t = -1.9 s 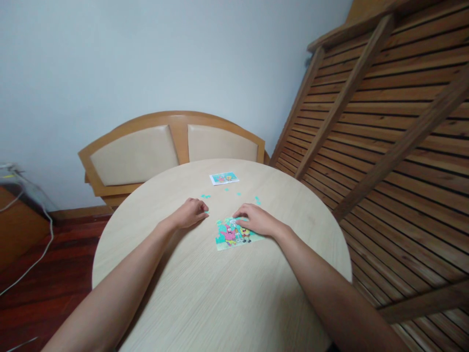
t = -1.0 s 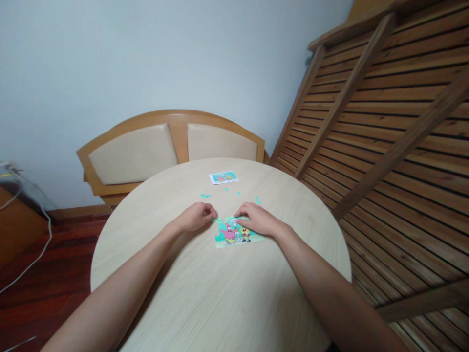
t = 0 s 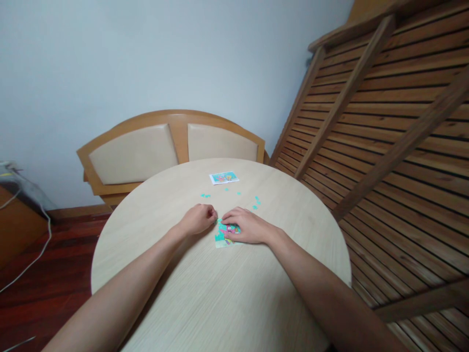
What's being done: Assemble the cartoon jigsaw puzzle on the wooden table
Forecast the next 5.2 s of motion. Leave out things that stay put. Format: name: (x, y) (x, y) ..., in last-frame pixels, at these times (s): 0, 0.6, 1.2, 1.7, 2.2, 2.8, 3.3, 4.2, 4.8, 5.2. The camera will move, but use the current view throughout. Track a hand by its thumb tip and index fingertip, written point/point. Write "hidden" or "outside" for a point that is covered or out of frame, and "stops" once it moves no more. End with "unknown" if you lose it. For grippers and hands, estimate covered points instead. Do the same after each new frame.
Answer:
green and yellow puzzle piece: hidden hidden hidden hidden (200, 214) (207, 221) (214, 220) (223, 223) stops
left hand: (214, 217)/(214, 219) (215, 221)/(215, 221) (215, 221)/(215, 223) (215, 220)/(214, 220) (200, 217)/(196, 217) (204, 223)/(205, 222) (215, 219)/(214, 221) (224, 219)/(226, 222) stops

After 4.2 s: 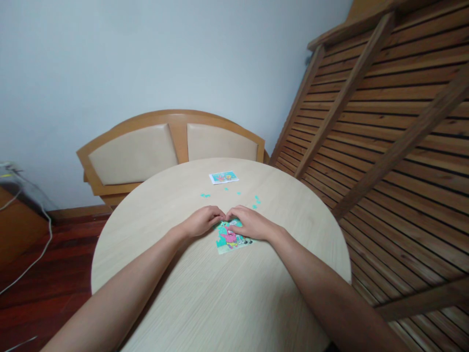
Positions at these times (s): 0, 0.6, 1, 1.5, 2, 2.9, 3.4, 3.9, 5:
small turquoise puzzle piece: (226, 189) (226, 189) (226, 189) (226, 189) (226, 189) (226, 189) (226, 189) (226, 189) (219, 212)
left hand: (224, 219)/(226, 222) (224, 220)/(225, 221) (223, 220)/(224, 221) (222, 215)/(223, 218) (219, 215)/(220, 217) (210, 210)/(208, 200) (217, 215)/(218, 206) (221, 213)/(222, 203) (216, 211)/(218, 211)
right hand: (229, 229)/(226, 222) (229, 229)/(225, 224) (229, 229)/(225, 226) (229, 229)/(224, 225) (229, 229)/(223, 225) (242, 213)/(238, 204) (250, 209)/(249, 199) (237, 205)/(238, 194) (246, 212)/(240, 209)

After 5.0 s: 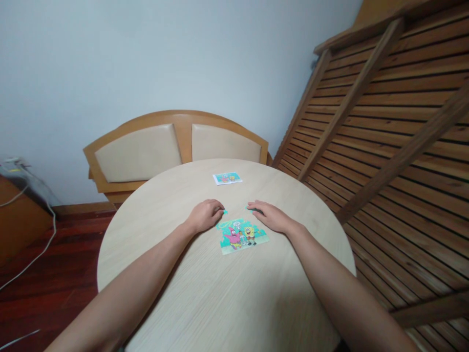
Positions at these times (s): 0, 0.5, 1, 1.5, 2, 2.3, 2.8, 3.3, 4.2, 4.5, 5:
left hand: (222, 211)/(224, 211) (219, 210)/(223, 211) (219, 210)/(222, 208) (219, 214)/(223, 208) (222, 222)/(226, 216) (224, 225)/(228, 219) (224, 229)/(229, 222) (224, 228)/(230, 224) (224, 226)/(229, 219) (221, 217)/(224, 215) (221, 217)/(223, 215)
right hand: (252, 213)/(246, 209) (251, 211)/(246, 209) (248, 208)/(247, 206) (234, 232)/(230, 219) (237, 226)/(235, 215) (238, 225)/(235, 215) (238, 225)/(235, 215) (238, 225)/(236, 215) (253, 209)/(250, 205) (250, 208)/(249, 206) (251, 206)/(250, 206)

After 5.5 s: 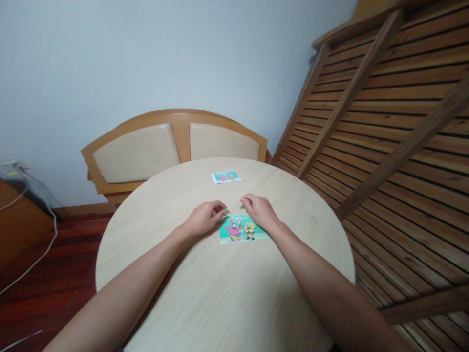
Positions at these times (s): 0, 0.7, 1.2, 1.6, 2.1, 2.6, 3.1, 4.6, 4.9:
left hand: (226, 212)/(227, 211) (232, 207)/(228, 211) (225, 213)/(226, 210) (227, 215)/(228, 210) (219, 220)/(223, 216) (219, 224)/(222, 220) (220, 226)/(223, 224) (212, 213)/(215, 212) (212, 212)/(215, 209)
right hand: (242, 200)/(241, 203) (229, 207)/(229, 209) (229, 213)/(230, 210) (229, 214)/(231, 212) (229, 220)/(228, 217) (228, 229)/(226, 222) (227, 229)/(226, 222) (244, 225)/(241, 216) (237, 226)/(234, 217)

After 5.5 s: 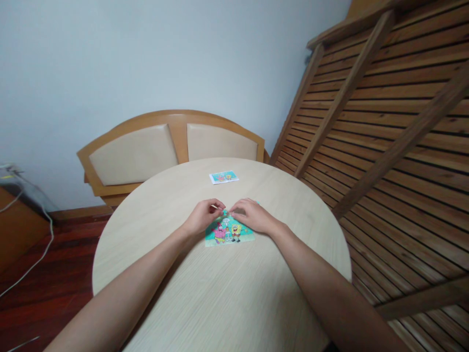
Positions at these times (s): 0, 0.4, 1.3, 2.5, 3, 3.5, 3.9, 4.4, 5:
left hand: (224, 211)/(224, 210) (210, 207)/(213, 207) (228, 232)/(233, 220) (228, 232)/(233, 220) (229, 232)/(233, 220) (230, 233)/(234, 221) (230, 233)/(235, 221) (231, 233)/(235, 221) (227, 226)/(231, 216)
right hand: (233, 214)/(230, 212) (262, 204)/(258, 203) (263, 204)/(260, 202) (252, 221)/(253, 219) (249, 218)/(247, 215) (245, 217)/(243, 215) (240, 214)/(237, 214) stops

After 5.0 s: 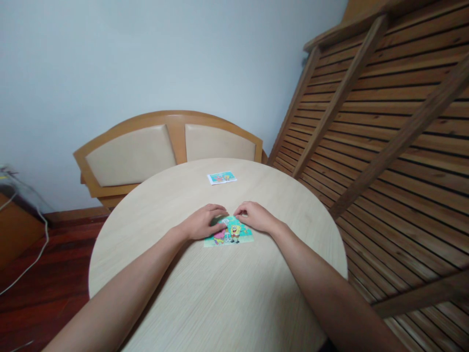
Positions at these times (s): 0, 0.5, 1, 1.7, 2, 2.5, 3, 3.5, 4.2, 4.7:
left hand: (224, 226)/(229, 216) (206, 211)/(210, 210) (206, 211)/(211, 209) (208, 210)/(211, 208) (213, 210)/(216, 209) (220, 215)/(222, 211) (228, 228)/(233, 220) stops
right hand: (237, 217)/(234, 217) (236, 222)/(231, 219) (231, 230)/(230, 219) (252, 209)/(249, 205) (244, 214)/(241, 211) (251, 208)/(245, 205) (241, 209)/(238, 206) (256, 207)/(255, 203) (248, 217)/(249, 214) (251, 212)/(249, 213)

